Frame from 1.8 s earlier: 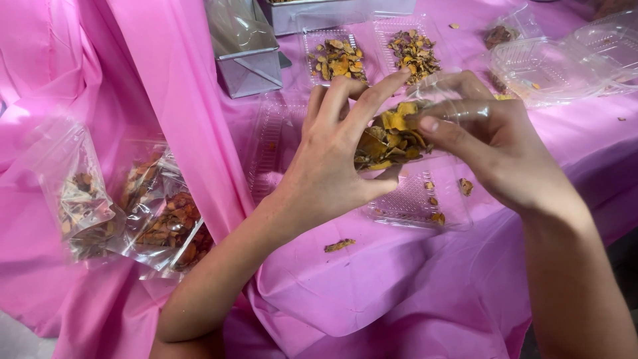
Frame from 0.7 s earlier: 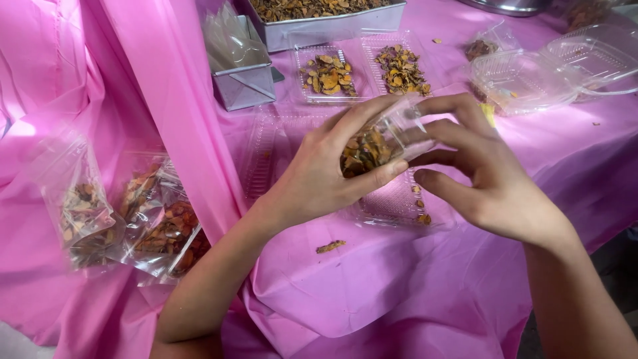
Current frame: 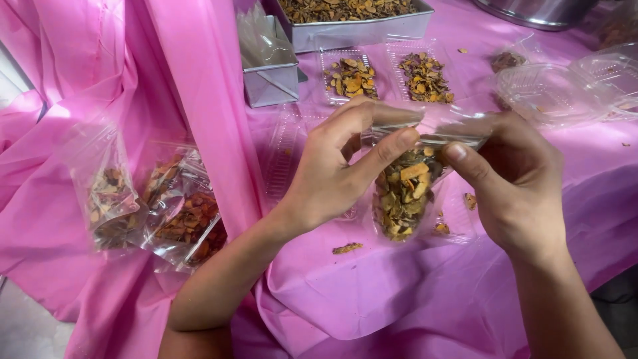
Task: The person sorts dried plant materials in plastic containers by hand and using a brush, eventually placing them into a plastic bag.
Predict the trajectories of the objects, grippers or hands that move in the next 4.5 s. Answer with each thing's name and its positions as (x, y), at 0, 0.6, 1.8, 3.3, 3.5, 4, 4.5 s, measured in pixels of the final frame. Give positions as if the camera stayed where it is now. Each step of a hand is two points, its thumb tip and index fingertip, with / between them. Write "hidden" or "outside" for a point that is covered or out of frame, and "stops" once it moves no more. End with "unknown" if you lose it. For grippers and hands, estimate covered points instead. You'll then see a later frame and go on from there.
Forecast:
clear zip bag of dried yellow slices: (409, 179) (376, 200) (398, 193) (411, 182) (422, 193) (418, 180) (424, 192)
left hand: (409, 139)/(417, 122) (396, 146)/(423, 105) (422, 168)/(427, 168) (432, 170)/(435, 165) (435, 176)/(436, 178) (426, 156)/(422, 155) (426, 165)/(429, 160)
right hand: (450, 153)/(461, 123) (428, 189)/(429, 151) (428, 188)/(425, 180) (435, 174)/(437, 170) (436, 178)/(434, 185) (466, 180)/(464, 182) (440, 182)/(441, 196)

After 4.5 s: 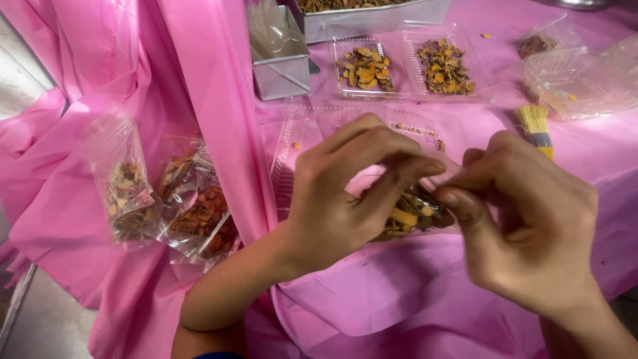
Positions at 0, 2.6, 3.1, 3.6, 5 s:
clear zip bag of dried yellow slices: (411, 204) (110, 186) stops
empty clear clamshell container: (369, 160) (593, 50) (590, 55) stops
clear clamshell container with dried slices: (404, 66) (404, 66) (404, 66) (404, 66) (414, 174)
yellow-handled brush: (540, 142) (540, 142) (559, 157) outside hidden
left hand: (431, 164)/(434, 158) (342, 282)/(378, 288) (471, 253)/(496, 239) (378, 143)/(384, 136) (366, 274)/(323, 262)
right hand: (448, 182)/(449, 197) (606, 72)/(589, 58) (571, 177)/(561, 158) outside/(635, 225) unknown

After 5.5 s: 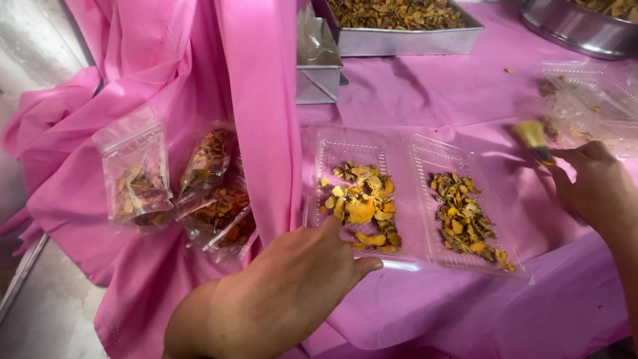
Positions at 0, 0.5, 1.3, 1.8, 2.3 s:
clear clamshell container with dried slices: (409, 204) (395, 188) (393, 185) (392, 181) (377, 183)
left hand: (383, 269)/(340, 276) (337, 260)/(326, 287) (348, 205)/(358, 181) (312, 204)/(339, 186) (286, 185)/(307, 194)
right hand: (552, 162)/(555, 148) (499, 268)/(487, 208) (482, 214)/(487, 187) (512, 192)/(502, 165) (482, 226)/(478, 195)

